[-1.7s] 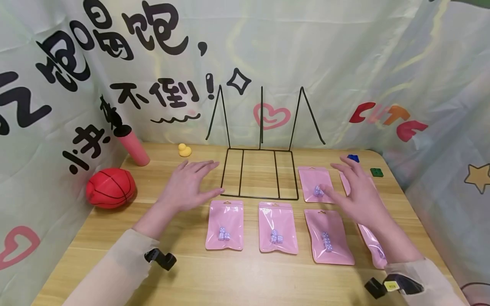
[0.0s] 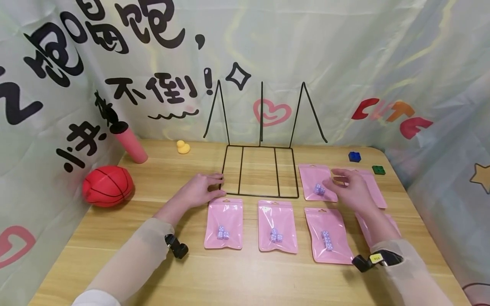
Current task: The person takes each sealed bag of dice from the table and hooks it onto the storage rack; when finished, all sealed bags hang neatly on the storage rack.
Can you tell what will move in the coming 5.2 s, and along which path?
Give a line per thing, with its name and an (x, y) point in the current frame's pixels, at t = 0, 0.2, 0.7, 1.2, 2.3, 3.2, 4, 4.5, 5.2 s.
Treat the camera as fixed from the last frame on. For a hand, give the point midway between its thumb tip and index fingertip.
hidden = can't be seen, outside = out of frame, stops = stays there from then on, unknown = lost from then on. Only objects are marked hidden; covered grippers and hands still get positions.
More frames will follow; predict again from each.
pink sealed bag of dice: (317, 183) (317, 183) (317, 183) (317, 183) (327, 176) (324, 174) (321, 167) (321, 162) (316, 149)
right hand: (333, 176) (332, 178) (333, 181) (335, 182) (344, 181) (342, 182) (340, 177) (339, 172) (333, 159)

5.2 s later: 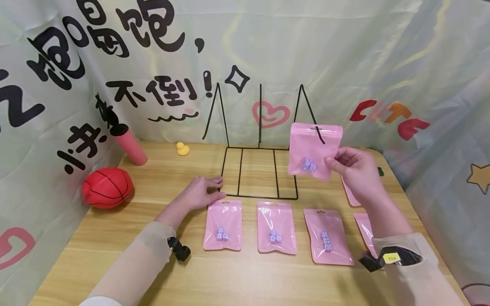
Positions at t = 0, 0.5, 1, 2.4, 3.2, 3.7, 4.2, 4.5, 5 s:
pink sealed bag of dice: (314, 150) (310, 137) (305, 126) (304, 119) stops
pink sealed bag of dice: (352, 195) (352, 195) (352, 195) (352, 195) (352, 195) (352, 195) (357, 188) (360, 183) (364, 180)
right hand: (331, 160) (326, 145) (323, 134) (371, 164) (383, 187) (382, 188) unknown

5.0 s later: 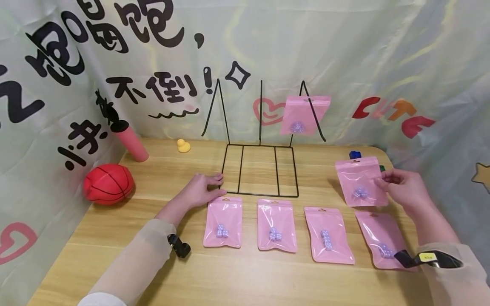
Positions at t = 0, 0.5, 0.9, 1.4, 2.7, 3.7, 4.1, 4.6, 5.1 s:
pink sealed bag of dice: (361, 182) (357, 174) (347, 173) (333, 170) (317, 154) (312, 139) stops
right hand: (382, 179) (378, 175) (368, 176) (355, 170) (338, 157) (332, 139) (333, 139) (345, 165) (372, 193)

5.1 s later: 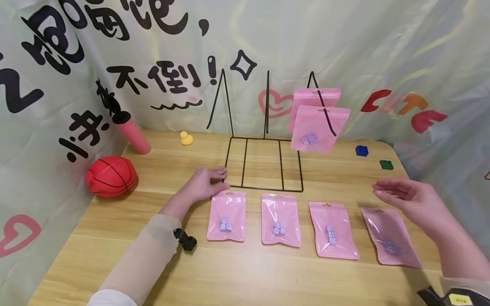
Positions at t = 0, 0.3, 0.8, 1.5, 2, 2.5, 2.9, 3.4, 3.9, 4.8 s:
pink sealed bag of dice: (390, 237) (390, 237) (390, 237) (390, 237) (385, 233) (386, 219) (378, 199) (358, 185) (329, 179) (283, 163)
right hand: (381, 190) (397, 204) (411, 220) (413, 230) (411, 228) (409, 221) (402, 204) (379, 189) (349, 180) (308, 166)

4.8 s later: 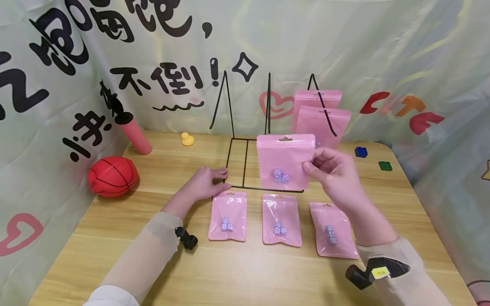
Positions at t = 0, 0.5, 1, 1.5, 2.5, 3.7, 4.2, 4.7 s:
pink sealed bag of dice: (285, 162) (271, 156) (268, 149) (267, 132) (269, 114) stops
right hand: (309, 166) (295, 160) (290, 154) (286, 135) (294, 131) (345, 202) (355, 223) (353, 223)

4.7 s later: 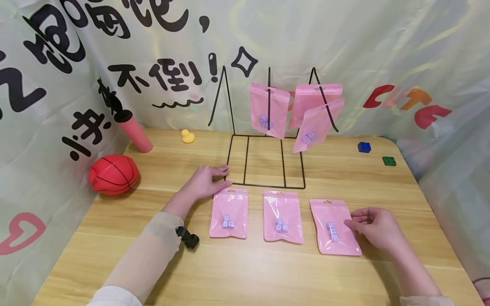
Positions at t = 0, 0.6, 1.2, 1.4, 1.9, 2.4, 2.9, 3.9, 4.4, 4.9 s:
pink sealed bag of dice: (334, 227) (337, 225) (342, 207) (338, 201) (321, 190) (301, 177) (278, 168) (268, 148) (267, 134) (267, 130)
right hand: (355, 220) (360, 218) (362, 205) (360, 198) (344, 187) (325, 175) (304, 166) (291, 147) (288, 135) (287, 132)

